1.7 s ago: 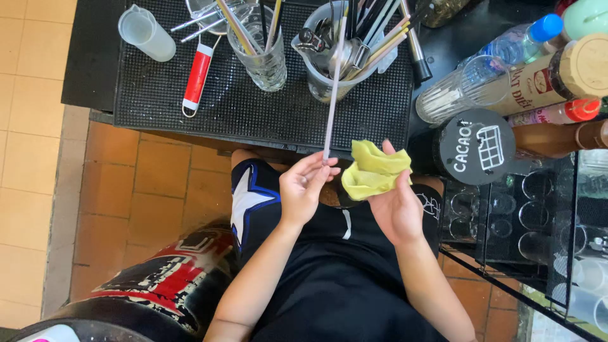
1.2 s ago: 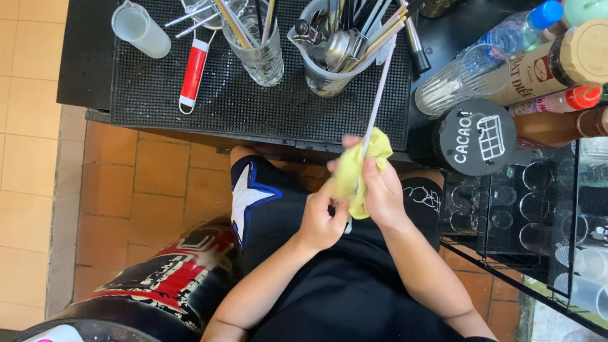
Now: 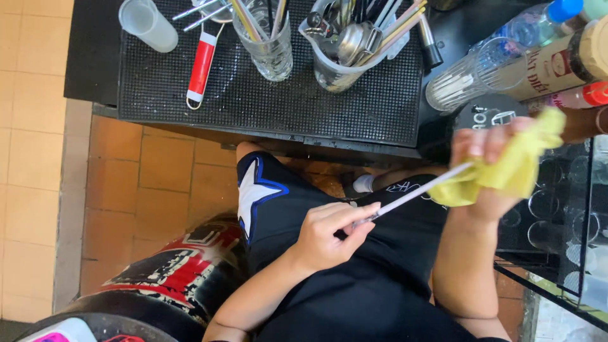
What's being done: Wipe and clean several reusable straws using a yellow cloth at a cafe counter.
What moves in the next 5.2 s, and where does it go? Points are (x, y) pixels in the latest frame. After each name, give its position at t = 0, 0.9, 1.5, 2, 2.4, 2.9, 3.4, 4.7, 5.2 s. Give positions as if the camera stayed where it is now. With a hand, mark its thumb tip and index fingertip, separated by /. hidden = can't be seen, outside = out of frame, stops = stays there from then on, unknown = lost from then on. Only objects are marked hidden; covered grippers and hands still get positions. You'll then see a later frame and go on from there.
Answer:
yellow cloth: (503, 166) (471, 163) (402, 174) (449, 156) (388, 176) (427, 167) (378, 178) (480, 148) (384, 177)
pale lavender straw: (452, 173) (444, 162) (431, 127) (446, 146) (443, 122) (436, 151) (428, 136) (436, 157) (436, 128)
left hand: (370, 225)/(376, 204) (366, 218)/(366, 201) (360, 211)/(364, 199) (370, 211)/(375, 196) (365, 190)/(366, 174) (358, 196)/(359, 180) (348, 193)/(349, 178) (345, 195)/(350, 191) (350, 193)/(351, 181)
right hand: (528, 145)/(502, 142) (513, 139)/(488, 141) (399, 158)/(387, 164) (473, 129)/(447, 136) (395, 163)/(376, 162) (449, 144)/(434, 144) (385, 164)/(370, 167) (510, 129)/(480, 124) (378, 169)/(359, 165)

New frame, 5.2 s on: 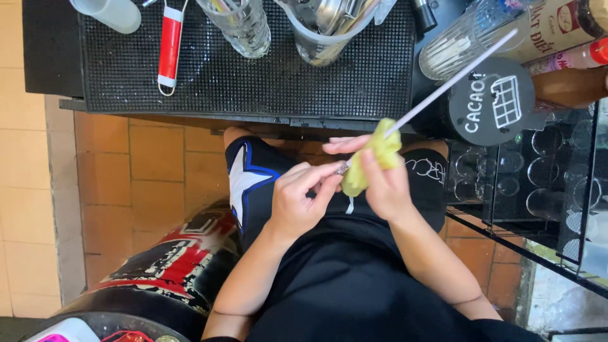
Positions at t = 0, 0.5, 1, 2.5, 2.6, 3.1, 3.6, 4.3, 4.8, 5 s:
yellow cloth: (373, 157) (405, 152) (390, 160) (336, 186) (339, 186) (368, 180) (374, 177) (373, 177) (374, 176) (369, 178)
pale lavender straw: (429, 99) (446, 125) (448, 110) hidden hidden hidden hidden hidden hidden hidden
left hand: (338, 176)/(339, 163) (336, 181)/(331, 169) (339, 192)/(340, 176) outside outside outside outside outside outside outside
right hand: (367, 148)/(346, 145) (412, 139)/(379, 132) (382, 157)/(353, 153) (330, 190)/(312, 183) (331, 188)/(312, 182) (389, 169)/(353, 152) (395, 167)/(362, 153) (394, 167)/(362, 156) (396, 167)/(365, 155) (390, 168)/(360, 157)

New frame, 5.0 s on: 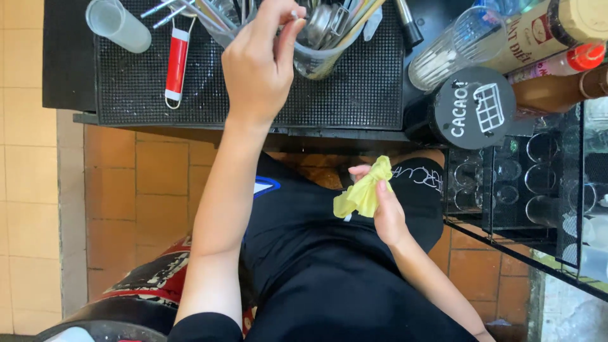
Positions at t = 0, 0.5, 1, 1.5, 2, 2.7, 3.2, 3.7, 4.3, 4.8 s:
pale lavender straw: (295, 16) (272, 64) (298, 98) (302, 58) outside outside outside outside (260, 29) (294, 44)
left hand: (298, 18)/(293, 11) (261, 96)/(255, 79) (298, 113)/(304, 113) (310, 91)/(305, 86) outside outside outside outside (277, 67)/(269, 49) (283, 129)/(286, 110)
right hand: (383, 181)/(355, 171) (381, 182)/(354, 173) (379, 183)/(352, 173) (384, 180)/(358, 171) (388, 179)/(364, 177) (391, 178)/(366, 176) (391, 175)/(367, 172) (392, 176)/(368, 173) (391, 176)/(366, 173) (374, 174)/(351, 173)

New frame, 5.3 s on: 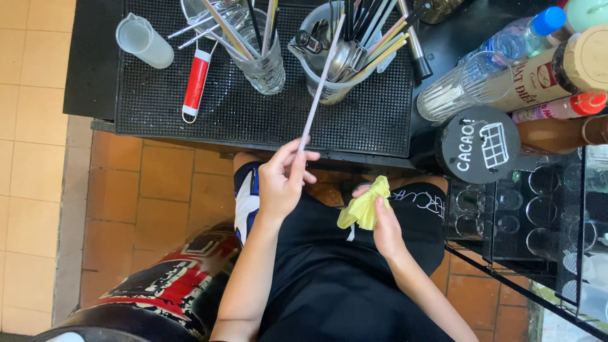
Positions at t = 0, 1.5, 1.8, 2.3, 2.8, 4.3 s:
yellow cloth: (365, 205) (336, 164) (329, 164) (361, 163) (405, 148) (407, 148)
pale lavender straw: (321, 84) (313, 115) (342, 131) (380, 139) (391, 168) (398, 154)
left hand: (305, 154)/(307, 138) (334, 187)/(327, 174) (345, 201)/(339, 191) (353, 213)/(350, 198) (345, 228)/(347, 214) (326, 204)/(323, 206)
right hand: (382, 196)/(358, 194) (360, 169)/(356, 128) (348, 173)/(341, 137) (377, 148)/(356, 151) (428, 135)/(399, 132) (428, 140)/(392, 135)

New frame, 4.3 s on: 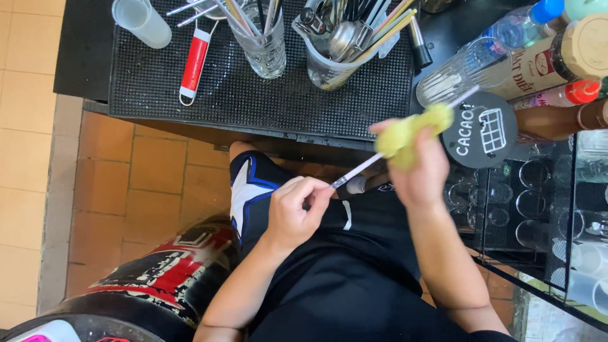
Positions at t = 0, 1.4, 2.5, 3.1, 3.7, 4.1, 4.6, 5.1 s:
yellow cloth: (411, 134) (441, 131) (464, 137) (387, 156) (482, 142) (377, 173) (484, 159) (395, 173)
pale lavender straw: (404, 139) (380, 145) (403, 154) (428, 143) (415, 161) (441, 153) (422, 171) (433, 172)
left hand: (331, 189)/(327, 191) (277, 164)/(277, 161) (325, 185)/(316, 183) (336, 177)/(331, 177) (331, 186)/(317, 181) (349, 188)/(333, 185) (329, 189)/(321, 191) (333, 188)/(322, 179)
right hand: (433, 125)/(397, 121) (463, 139)/(446, 117) (491, 138)/(474, 113) (411, 157)/(397, 145) (516, 144)/(483, 136) (387, 179)/(369, 164) (519, 165)/(486, 155) (413, 180)/(395, 159)

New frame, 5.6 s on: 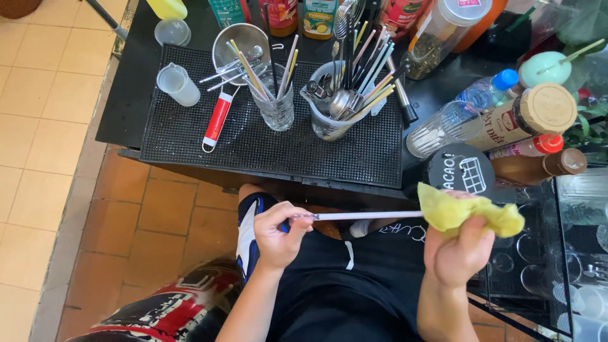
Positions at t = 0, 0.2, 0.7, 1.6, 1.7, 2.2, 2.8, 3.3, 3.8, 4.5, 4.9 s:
yellow cloth: (467, 213) (407, 225) (466, 211) (382, 219) (407, 212) (447, 205) (360, 228) (489, 208) (387, 223) (406, 223) (431, 215)
pale lavender straw: (403, 215) (441, 220) (439, 217) (439, 193) (443, 198) (420, 209) (438, 188) (433, 212) (442, 200) (457, 213) (439, 207)
left hand: (315, 217)/(311, 217) (341, 231)/(335, 230) (352, 247)/(341, 245) (358, 234)/(354, 235) (360, 235)/(354, 232) (339, 228)/(339, 226) (351, 234)/(343, 237) (346, 233)/(343, 226) (359, 229)/(355, 224) (360, 228)/(359, 224) (352, 225)/(351, 211)
right hand: (480, 219)/(461, 202) (414, 229)/(400, 215) (492, 212)/(464, 209) (393, 218)/(377, 211) (430, 207)/(412, 201) (469, 203)/(445, 198) (363, 227)/(349, 222) (513, 202)/(486, 205) (398, 219)/(382, 212) (415, 222)/(402, 214) (456, 215)/(434, 207)

